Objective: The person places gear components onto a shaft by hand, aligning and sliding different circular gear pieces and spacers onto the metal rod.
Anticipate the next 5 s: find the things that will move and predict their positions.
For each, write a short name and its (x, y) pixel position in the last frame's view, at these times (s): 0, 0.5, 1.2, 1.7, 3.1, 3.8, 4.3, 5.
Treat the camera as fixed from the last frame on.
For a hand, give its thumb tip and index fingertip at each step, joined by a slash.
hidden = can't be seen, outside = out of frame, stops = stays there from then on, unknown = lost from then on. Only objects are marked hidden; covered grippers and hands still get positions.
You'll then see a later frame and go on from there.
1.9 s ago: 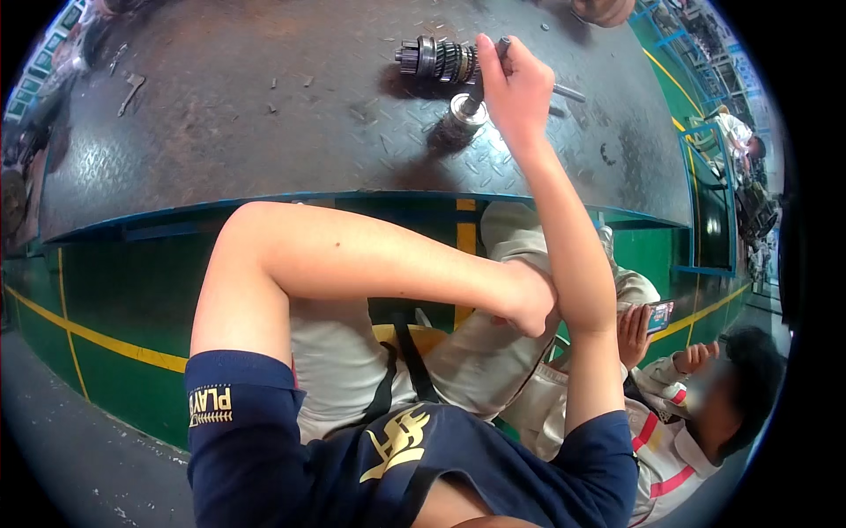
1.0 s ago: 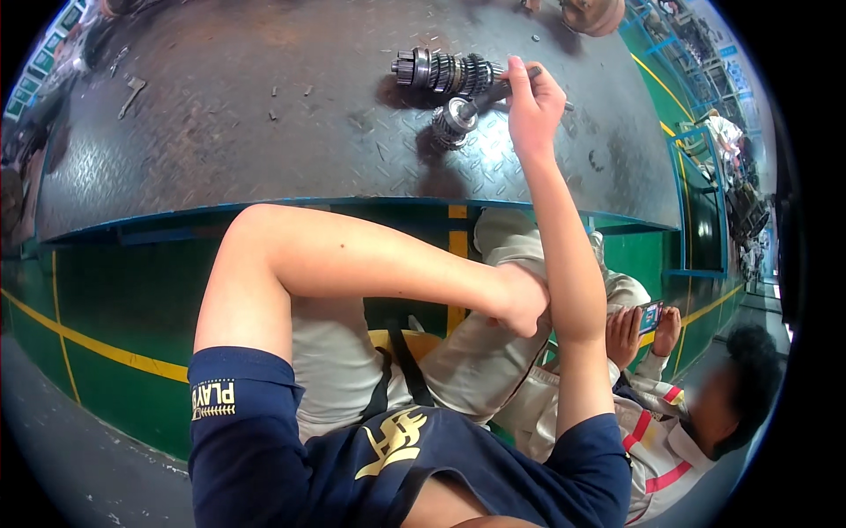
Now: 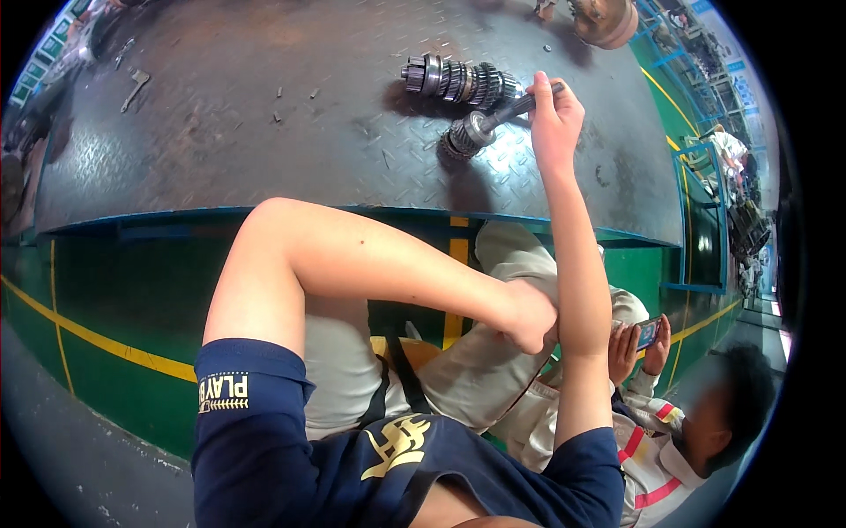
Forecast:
short steel shaft with gear and bearing: (494, 121) (486, 117) (472, 114) (455, 124) (476, 130) (505, 118) (501, 114) (480, 108)
left hand: (521, 338)/(529, 338) (519, 333)/(509, 338) (512, 326)/(507, 332) (507, 329)/(498, 328) (525, 340)/(517, 334) (524, 341)/(506, 330) (517, 331)/(499, 328) (510, 326)/(497, 323)
right hand: (537, 74)/(528, 93) (514, 60)/(518, 81) (475, 43)/(490, 67) (431, 53)/(458, 67) (473, 110)/(492, 112) (549, 91)/(541, 105) (542, 71)/(539, 89) (493, 49)/(504, 57)

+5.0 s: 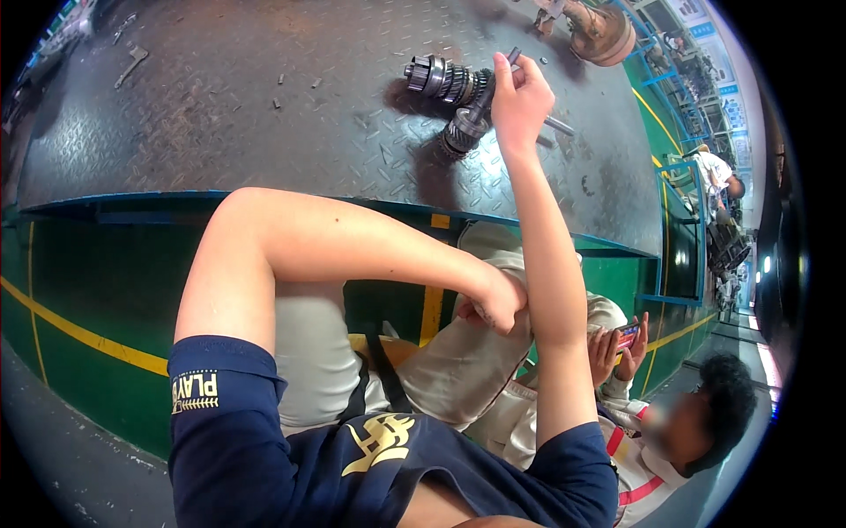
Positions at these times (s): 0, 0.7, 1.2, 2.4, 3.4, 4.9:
short steel shaft with gear and bearing: (477, 111) (458, 117) (451, 123) (461, 132) (488, 120) (478, 144)
left hand: (494, 325)/(481, 322) (490, 318)/(477, 318) (497, 327)/(479, 327) (510, 340)/(508, 332) (492, 335)/(495, 328) (494, 328)/(491, 313)
right hand: (496, 55)/(505, 64) (457, 54)/(470, 55) (447, 68)/(458, 67) (469, 106)/(485, 113) (532, 88)/(529, 101) (489, 132)/(493, 125)

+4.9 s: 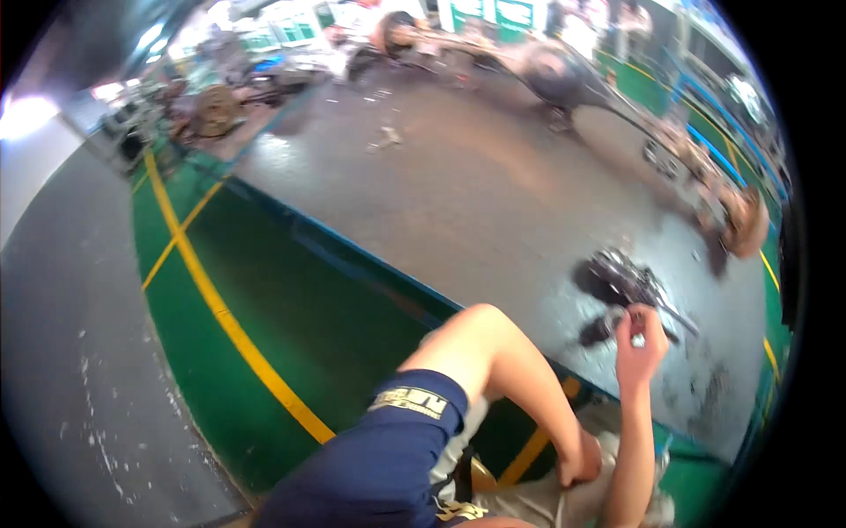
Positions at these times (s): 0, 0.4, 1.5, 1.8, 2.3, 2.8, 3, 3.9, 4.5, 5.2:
short steel shaft with gear and bearing: (616, 325) (621, 323) (628, 306) (624, 300) (595, 290) (601, 319) (606, 324) (627, 298) (611, 298) (621, 317)
left hand: (564, 486)/(568, 473) (557, 498)/(561, 489) (561, 510)/(569, 502) (551, 497)/(556, 489) (550, 494)/(560, 488) (544, 516)/(553, 508) (552, 524)/(567, 517) (557, 504)/(554, 491) (559, 499)/(558, 489) (561, 518)/(580, 515)
right hand: (626, 317)/(631, 311) (627, 321)/(633, 319) (659, 286)/(658, 291) (648, 264)/(649, 267) (593, 265)/(602, 264) (567, 338)/(577, 333) (597, 338)/(605, 336) (656, 259)/(657, 267) (615, 260)/(624, 262) (627, 309)/(633, 311)

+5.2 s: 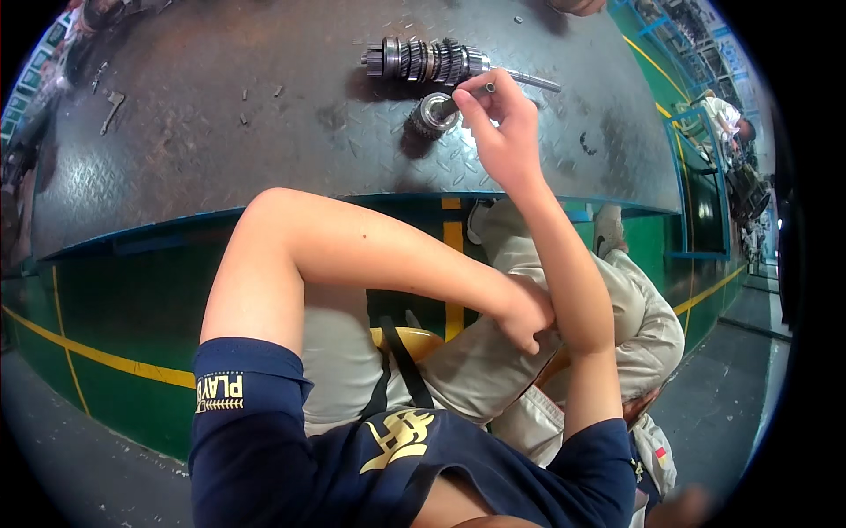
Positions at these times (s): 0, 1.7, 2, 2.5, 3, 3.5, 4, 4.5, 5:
short steel shaft with gear and bearing: (452, 106) (422, 91) (428, 90) (440, 87) (429, 105) (454, 89) (426, 93) (426, 113) (461, 91)
left hand: (529, 349)/(548, 332) (493, 325)/(467, 306) (490, 328)/(472, 310) (489, 332)/(474, 317) (488, 335)/(491, 322) (514, 338)/(509, 333) (495, 326)/(491, 308) (519, 336)/(514, 317) (514, 357)/(500, 350)
right hand: (455, 94)/(465, 93) (411, 53)/(425, 50) (381, 67)/(400, 63) (414, 84)/(431, 79) (443, 81)/(452, 77) (481, 48)/(478, 55) (410, 51)/(421, 50) (428, 114)/(435, 102) (491, 53)/(486, 59)

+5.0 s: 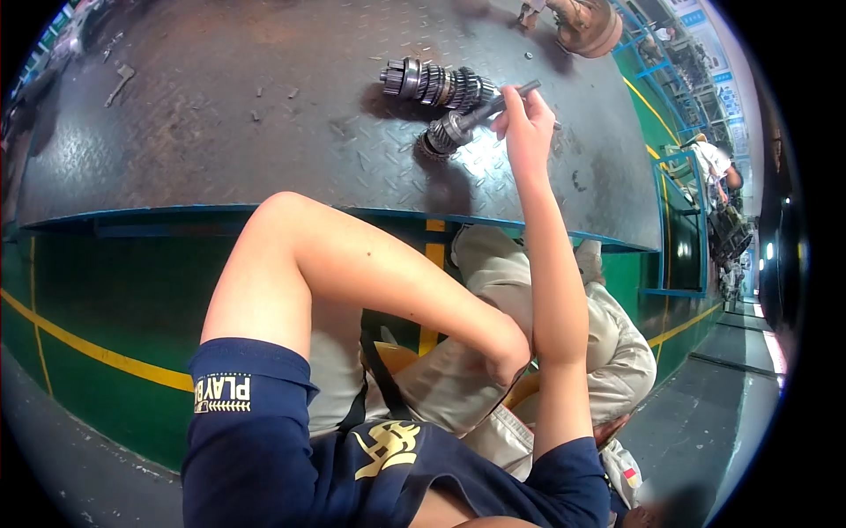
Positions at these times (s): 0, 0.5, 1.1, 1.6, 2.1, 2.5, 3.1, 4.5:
short steel shaft with gear and bearing: (471, 120) (444, 115) (410, 130) (457, 161) (465, 116) (439, 112) (402, 129) (432, 129)
left hand: (495, 377)/(481, 369) (473, 359)/(453, 351) (491, 365)/(485, 347) (513, 373)/(500, 341) (502, 371)/(465, 338) (462, 356)/(436, 316) (477, 361)/(478, 313) (468, 350)/(455, 311)
right hand: (505, 87)/(498, 92) (446, 58)/(456, 66) (389, 126)/(402, 117) (450, 174)/(464, 161) (485, 88)/(484, 94) (441, 59)/(449, 64) (367, 130)/(376, 121) (411, 85)/(423, 73)

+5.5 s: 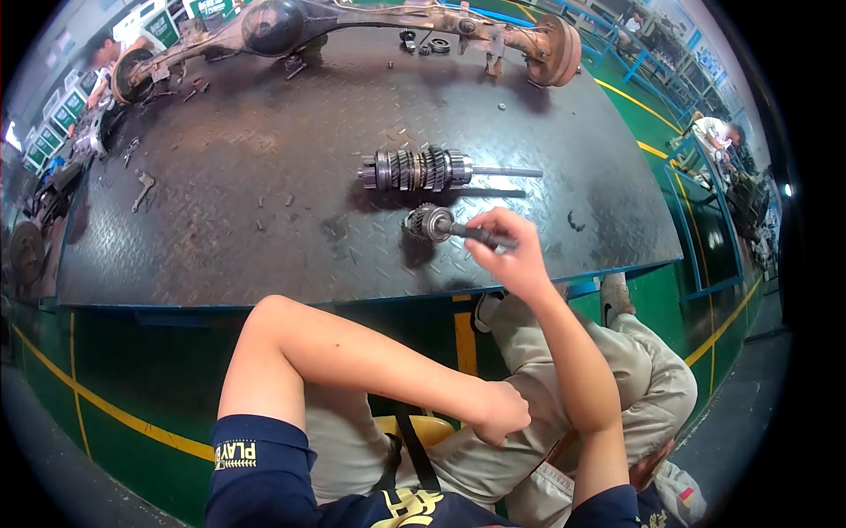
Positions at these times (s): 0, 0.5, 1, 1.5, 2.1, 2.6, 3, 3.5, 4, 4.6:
short steel shaft with gear and bearing: (455, 228) (428, 194) (403, 212) (465, 199) (415, 192) (377, 223) (408, 221) (445, 205) (409, 212) (437, 219)
left hand: (496, 438)/(493, 424) (474, 423)/(470, 413) (486, 416)/(489, 403) (529, 424)/(530, 418) (516, 426)/(521, 418) (512, 422)/(527, 415) (516, 427)/(530, 418) (518, 429)/(536, 424) (520, 421)/(526, 410) (525, 414)/(537, 403)
right hand: (468, 244)/(471, 227) (423, 166)/(431, 166) (396, 189)/(407, 180) (481, 182)/(486, 185) (401, 153)/(422, 155) (365, 234)/(374, 218) (395, 231)/(407, 218) (454, 178)/(455, 184) (394, 187)/(411, 176) (443, 218)/(452, 208)

